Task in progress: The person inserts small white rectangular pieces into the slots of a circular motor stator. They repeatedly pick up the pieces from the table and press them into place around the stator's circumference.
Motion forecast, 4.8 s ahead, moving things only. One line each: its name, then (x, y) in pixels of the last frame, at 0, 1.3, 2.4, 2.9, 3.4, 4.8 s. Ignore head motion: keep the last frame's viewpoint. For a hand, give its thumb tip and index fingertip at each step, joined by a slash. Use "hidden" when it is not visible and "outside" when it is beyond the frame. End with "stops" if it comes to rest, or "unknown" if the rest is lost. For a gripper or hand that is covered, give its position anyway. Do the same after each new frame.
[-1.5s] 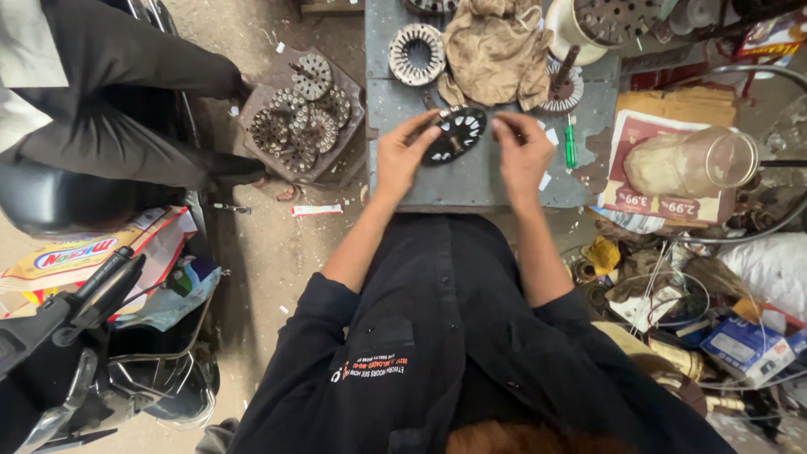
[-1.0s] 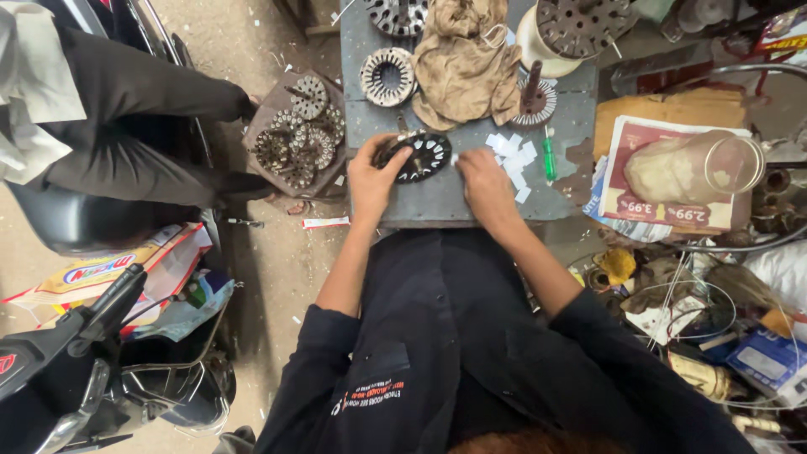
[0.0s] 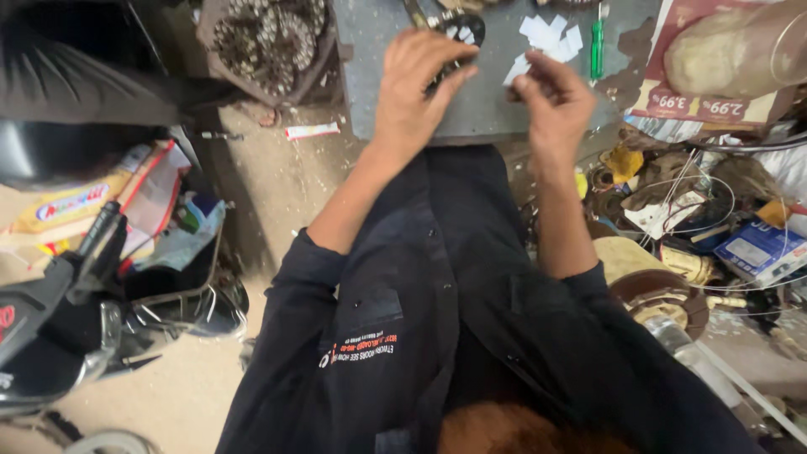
dark slotted stator with shaft and white liners: (454, 40) (441, 70) (426, 76) (429, 73) (420, 66) (434, 63)
small white rectangular piece: hidden (478, 45) (427, 67) (438, 62) (434, 57) hidden
left hand: (469, 73)/(464, 53) (420, 39)/(421, 8) (407, 92)/(390, 92) (334, 64)/(323, 65) (413, 94)/(402, 91) (406, 7)/outside
right hand: (521, 82)/(530, 59) (479, 53)/(488, 38) (432, 74)/(439, 64) (443, 64)/(451, 58) (443, 61)/(451, 55) (530, 86)/(550, 70)

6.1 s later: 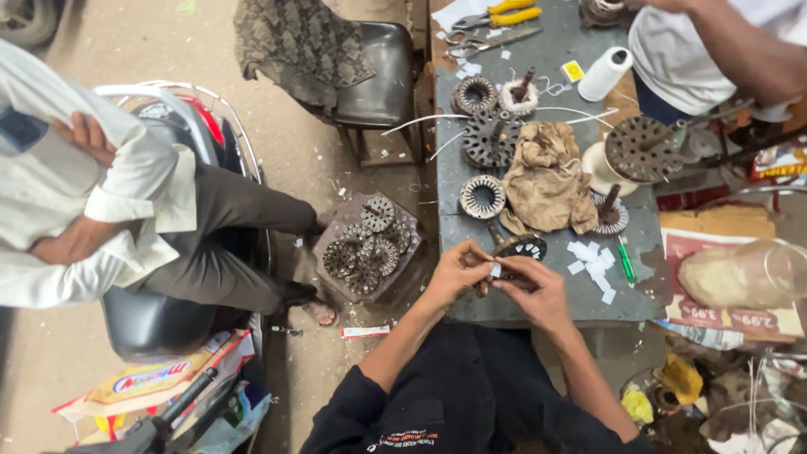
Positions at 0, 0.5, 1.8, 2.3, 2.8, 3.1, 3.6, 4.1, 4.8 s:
dark slotted stator with shaft and white liners: (520, 251) (502, 258) (516, 251) (512, 248) (510, 253) (514, 252) (512, 249) (512, 249) (512, 256)
small white rectangular piece: (496, 270) (529, 256) (510, 248) (505, 242) hidden hidden hidden hidden hidden
small white rectangular piece: hidden hidden hidden hidden hidden (572, 253) (506, 269) (486, 277) (507, 250)
left hand: (491, 263)/(489, 260) (495, 249)/(497, 240) (498, 244)/(500, 237) (498, 241)/(500, 234) (502, 246)/(502, 232) (513, 246)/(504, 229) (500, 266)/(501, 260) (482, 271)/(480, 270) (493, 247)/(499, 243)
right hand: (500, 284)/(502, 263) (530, 258)/(538, 252) (514, 251)/(519, 247) (512, 246)/(517, 242) (577, 254)/(581, 240) (572, 254)/(576, 246) (511, 273)/(511, 262) (490, 285)/(490, 269) (508, 255)/(513, 251)

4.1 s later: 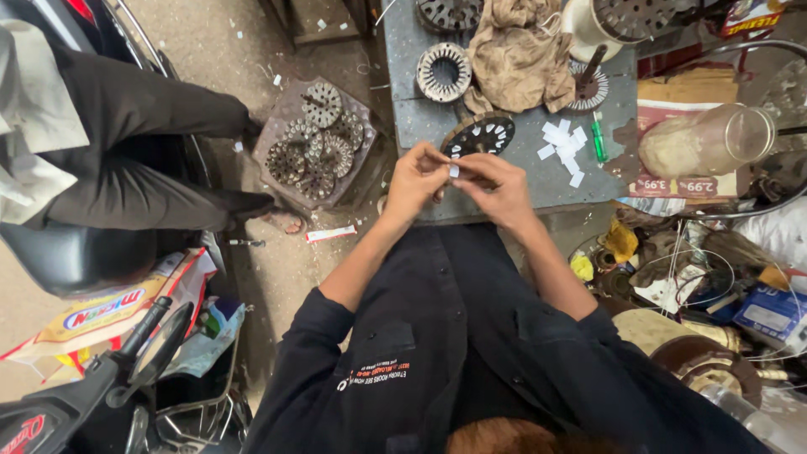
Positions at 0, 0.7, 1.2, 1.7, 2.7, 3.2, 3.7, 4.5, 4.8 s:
dark slotted stator with shaft and white liners: (479, 136) (482, 143) (484, 143) (487, 140) (525, 39) (540, 50) stops
dark brown slotted stator with shaft: (449, 10) (449, 10) (449, 10) (449, 10) (449, 10) outside (492, 171) (491, 152) (501, 151)
small white rectangular piece: (454, 172) (477, 137) (479, 140) hidden hidden hidden hidden hidden hidden
small white rectangular piece: hidden hidden hidden hidden hidden hidden hidden (555, 135) (512, 157)
left hand: (450, 165)/(447, 164) (460, 135)/(466, 129) (466, 130)/(473, 124) (477, 141)/(475, 122) (418, 171)/(422, 157) (420, 163)/(420, 147) (480, 181)/(484, 160) (484, 144)/(478, 129) (499, 164)/(496, 150)
right hand: (459, 180)/(459, 163) (478, 143)/(485, 137) (487, 143)/(492, 135) (528, 119)/(535, 108) (530, 36)/(539, 21) outside (498, 116)/(494, 103) (554, 137)/(560, 124) (519, 161)/(518, 149)

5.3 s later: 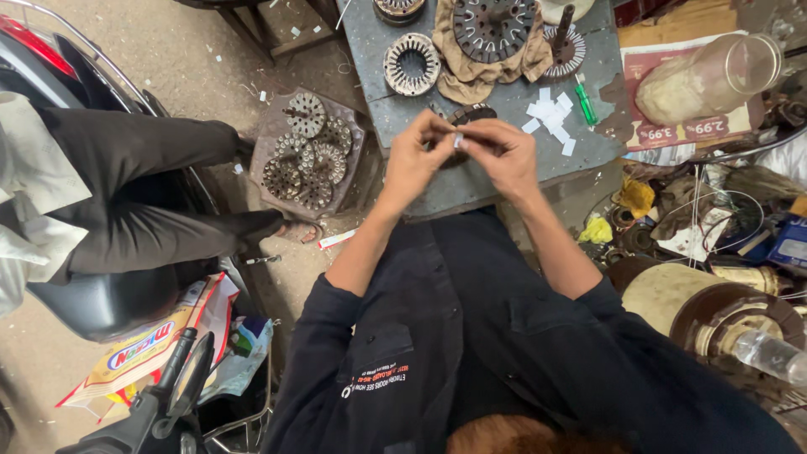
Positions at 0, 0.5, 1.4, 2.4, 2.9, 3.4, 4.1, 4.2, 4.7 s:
dark brown slotted stator with shaft: (469, 126) (458, 135) (460, 134) (460, 134) (459, 133) (456, 137) (453, 134) (453, 134) (452, 144)
small white rectangular piece: (458, 141) (475, 129) (463, 127) (461, 126) (455, 125) (453, 128) (449, 131) stops
small white rectangular piece: hidden hidden hidden hidden hidden (511, 116) (447, 167) (441, 175) (453, 146)
left hand: (455, 136)/(450, 132) (448, 125)/(451, 110) (449, 123)/(453, 111) (455, 131)/(451, 119) (456, 133)/(444, 121) (458, 130)/(446, 125) (442, 165)/(440, 158) (439, 170)/(433, 167) (428, 153)/(415, 132)
right hand: (461, 148)/(461, 130) (479, 136)/(484, 126) (467, 134)/(473, 123) (473, 126)/(477, 120) (527, 114)/(530, 98) (517, 117)/(520, 109) (451, 163)/(449, 155) (443, 169)/(442, 160) (455, 150)/(458, 141)

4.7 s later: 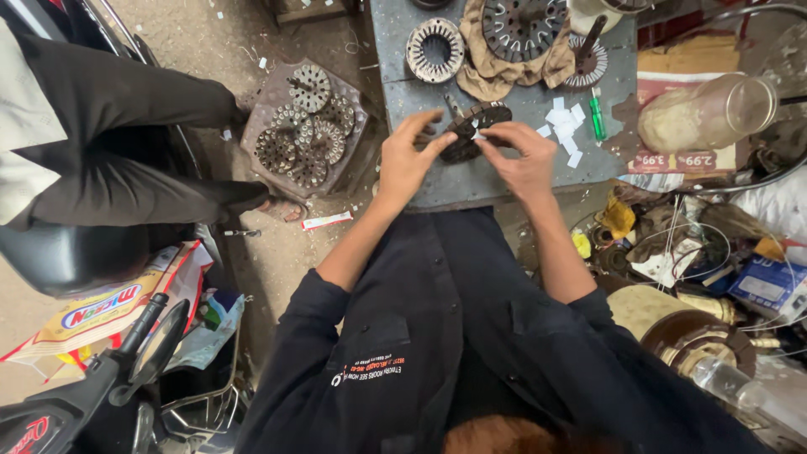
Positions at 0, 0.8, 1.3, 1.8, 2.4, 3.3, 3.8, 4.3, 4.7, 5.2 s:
dark brown slotted stator with shaft: (475, 132) (477, 123) (474, 118) (483, 115) (487, 123) (496, 110) (496, 110) (496, 110) (481, 120) (480, 114)
small white rectangular piece: (475, 122) hidden hidden (494, 103) (497, 103) (503, 102) (503, 102) (503, 102) (497, 106) (503, 97)
small white rectangular piece: (478, 135) (481, 121) (477, 114) hidden hidden (492, 105) stops
small white rectangular piece: (574, 159) (574, 159) (574, 159) (583, 142) (578, 127) (498, 120) (491, 132) (476, 130) (493, 126) (488, 104)
left hand: (451, 139)/(439, 116) (469, 116)/(468, 105) (471, 125)/(468, 101) (483, 110)/(472, 93) (491, 117)/(478, 94) (486, 121)/(485, 109) (482, 131)/(482, 120) (470, 127)/(467, 124) (460, 119)/(459, 101) (470, 109)/(472, 96)
right hand: (479, 139)/(483, 130) (481, 126)/(490, 112) (485, 118)/(490, 111) (581, 153)/(597, 143) (586, 122)/(588, 116) (499, 122)/(499, 109) (492, 128)/(493, 117) (480, 141)/(482, 128) (499, 126)/(504, 116) (489, 109)/(494, 102)

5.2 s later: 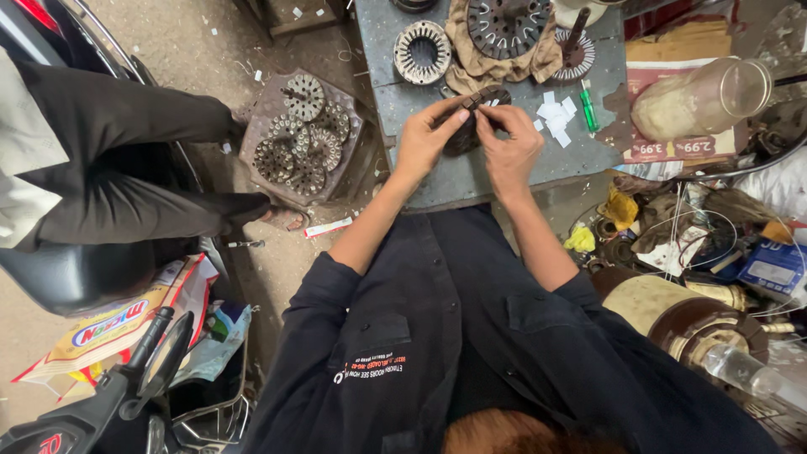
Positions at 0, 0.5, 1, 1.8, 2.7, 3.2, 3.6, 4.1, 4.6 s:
dark brown slotted stator with shaft: (473, 120) (474, 119) (476, 120) (472, 121) (472, 127) (467, 136) (475, 128) (481, 119) (479, 117)
small white rectangular piece: (496, 102) (490, 103) (498, 106) (493, 111) (493, 119) (489, 124) (493, 116) (497, 106) (500, 106)
small white rectangular piece: (478, 108) (482, 111) (479, 108) hidden (476, 119) (473, 125) hidden hidden hidden
small white rectangular piece: hidden hidden hidden (563, 142) (455, 163) (473, 136) (472, 117) (487, 110) hidden
left hand: (463, 115)/(465, 102) (466, 112)/(468, 98) (469, 114)/(467, 95) (476, 111)/(462, 89) (455, 161)/(449, 159) (445, 131)/(439, 116) (461, 121)/(463, 109) (459, 110)/(461, 100) (466, 115)/(454, 98)
right hand: (480, 114)/(485, 107) (489, 116)/(495, 103) (520, 111)/(523, 104) (564, 147)/(579, 136) (459, 159)/(459, 149) (475, 140)/(480, 129) (476, 124)/(483, 119) (490, 117)/(496, 110) (706, 112)/(729, 111)

